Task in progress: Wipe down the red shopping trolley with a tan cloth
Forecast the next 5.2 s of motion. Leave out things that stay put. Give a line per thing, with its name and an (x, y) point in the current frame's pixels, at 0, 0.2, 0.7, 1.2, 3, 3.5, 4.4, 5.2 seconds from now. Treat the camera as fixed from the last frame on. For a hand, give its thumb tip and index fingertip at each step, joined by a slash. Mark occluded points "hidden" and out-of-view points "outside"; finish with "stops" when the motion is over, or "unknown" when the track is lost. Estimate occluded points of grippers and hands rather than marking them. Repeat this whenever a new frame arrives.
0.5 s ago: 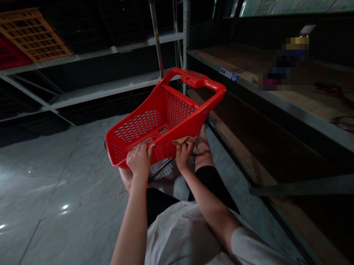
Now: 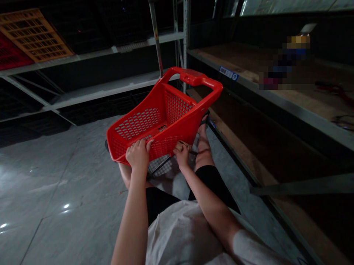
red shopping trolley: (164, 121) (163, 118) (162, 122) (158, 124) (156, 120) (157, 117) stops
tan cloth: (183, 133) (182, 130) (177, 151) (170, 128) (163, 154) (176, 152) (176, 152) (177, 140)
left hand: (152, 141)/(145, 144) (153, 138)/(147, 141) (156, 149)/(156, 149) (160, 148)/(158, 155) (139, 152)/(143, 156) (163, 152)/(166, 152) (167, 149)/(167, 143) (167, 148)/(167, 148)

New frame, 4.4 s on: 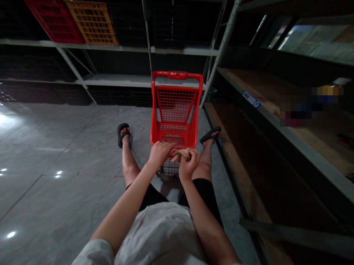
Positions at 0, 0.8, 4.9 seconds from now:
red shopping trolley: (176, 116) (174, 116) (160, 124)
tan cloth: (181, 155) (185, 144) hidden
left hand: (174, 150)/(175, 144) (174, 149)/(174, 148) (186, 136)/(181, 137)

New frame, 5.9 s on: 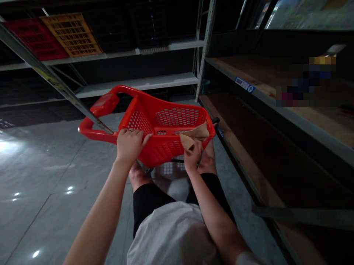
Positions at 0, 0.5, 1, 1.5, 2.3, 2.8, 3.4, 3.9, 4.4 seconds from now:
red shopping trolley: (155, 127) (154, 127) (156, 130) (157, 130) (158, 131) (159, 130) (162, 130) (159, 131) (162, 127)
tan cloth: hidden (178, 147) (170, 158) (169, 166) (154, 166) (144, 165) (136, 143) (160, 148) (175, 151)
left hand: (149, 133)/(144, 136) (152, 137)/(144, 140) (153, 137)/(145, 140) (154, 137)/(145, 140) (158, 140)/(155, 140) (117, 131)/(109, 126) (126, 128)/(119, 130) (127, 128)/(119, 131) (140, 124)/(130, 129)

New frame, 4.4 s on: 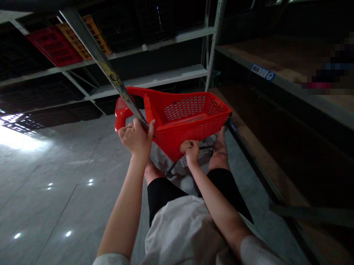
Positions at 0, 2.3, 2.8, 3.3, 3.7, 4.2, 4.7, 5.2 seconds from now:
red shopping trolley: (174, 122) (168, 109) (165, 107) (173, 106) (172, 104) (178, 104) (177, 99) (179, 99)
tan cloth: (186, 146) (172, 104) (175, 102) (178, 100) (181, 99) (210, 78) (178, 89) (214, 81)
left hand: (153, 121)/(143, 126) (176, 119)/(179, 117) (189, 104)/(188, 102) (156, 96)/(160, 95) (163, 90)/(162, 97) (162, 92)/(159, 103) (168, 92)/(166, 103) (172, 92)/(170, 103)
right hand: (188, 144)/(189, 141) (174, 99)/(171, 96) unknown

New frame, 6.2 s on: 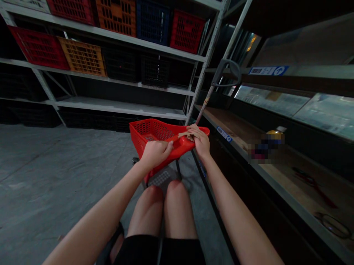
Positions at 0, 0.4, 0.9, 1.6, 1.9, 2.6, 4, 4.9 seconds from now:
red shopping trolley: (163, 143) (158, 144) (154, 148) (153, 147) (152, 146) (150, 147) (155, 147) (162, 133)
tan cloth: (188, 134) (182, 141) (191, 149) (181, 152) (177, 152) (182, 127) (186, 149) (195, 139)
left hand: (173, 144)/(170, 152) (170, 144)/(171, 154) (186, 150)/(188, 153) (165, 154)/(160, 154) (164, 156)/(159, 156) (165, 159)/(160, 160) (149, 155)/(146, 152) (158, 144)/(153, 142)
right hand: (193, 137)/(186, 134) (185, 147)/(180, 141) (194, 153)/(188, 149) (171, 156)/(169, 147) (171, 159)/(166, 150) (184, 127)/(182, 127) (181, 159)/(176, 156) (191, 140)/(193, 133)

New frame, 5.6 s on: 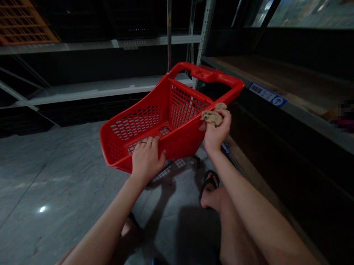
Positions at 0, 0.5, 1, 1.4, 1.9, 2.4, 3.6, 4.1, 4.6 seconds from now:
red shopping trolley: (166, 121) (167, 122) (162, 126) (162, 127) (162, 125) (161, 125) (156, 123) (158, 125) (156, 127)
tan cloth: (213, 116) (222, 116) (201, 140) (183, 160) (211, 133) (193, 148) (179, 139) (169, 152) (185, 142)
left hand: (163, 149)/(159, 137) (164, 152)/(160, 138) (165, 154)/(160, 140) (164, 156)/(161, 141) (164, 156)/(161, 142) (160, 154)/(159, 142) (150, 158)/(150, 149) (152, 158)/(149, 148) (155, 161)/(152, 149)
right hand: (209, 124)/(209, 110) (215, 122)/(220, 115) (196, 143)/(201, 137) (183, 158)/(184, 154) (209, 137)/(212, 134) (194, 141)/(195, 143) (177, 140)/(179, 136) (165, 153)/(168, 151) (171, 150)/(176, 143)

